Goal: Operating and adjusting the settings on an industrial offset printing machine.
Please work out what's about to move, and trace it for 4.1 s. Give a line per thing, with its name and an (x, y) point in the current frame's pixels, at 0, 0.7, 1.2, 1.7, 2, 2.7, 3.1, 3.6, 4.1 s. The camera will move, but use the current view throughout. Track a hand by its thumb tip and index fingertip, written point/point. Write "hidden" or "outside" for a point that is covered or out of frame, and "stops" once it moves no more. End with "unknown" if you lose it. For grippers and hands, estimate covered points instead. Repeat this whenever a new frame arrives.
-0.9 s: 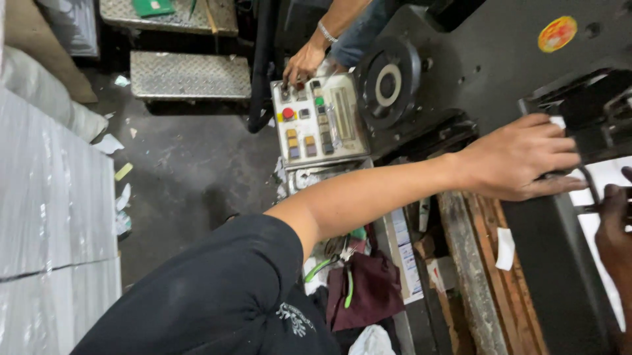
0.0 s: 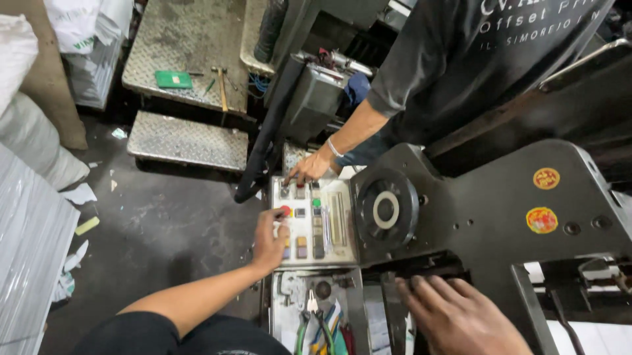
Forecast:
left hand: (287, 226)/(286, 213) (264, 218)/(262, 226) (266, 219)/(266, 225) (270, 218)/(269, 221) (269, 217)/(268, 218) (266, 214)/(264, 218) (267, 214)/(268, 219) stops
right hand: (428, 322)/(400, 277) (391, 305)/(375, 281) (390, 311)/(382, 278) (401, 306)/(392, 276) (400, 306)/(391, 271) (407, 314)/(389, 282) (403, 322)/(391, 288) (402, 314)/(392, 277) (406, 321)/(397, 285)

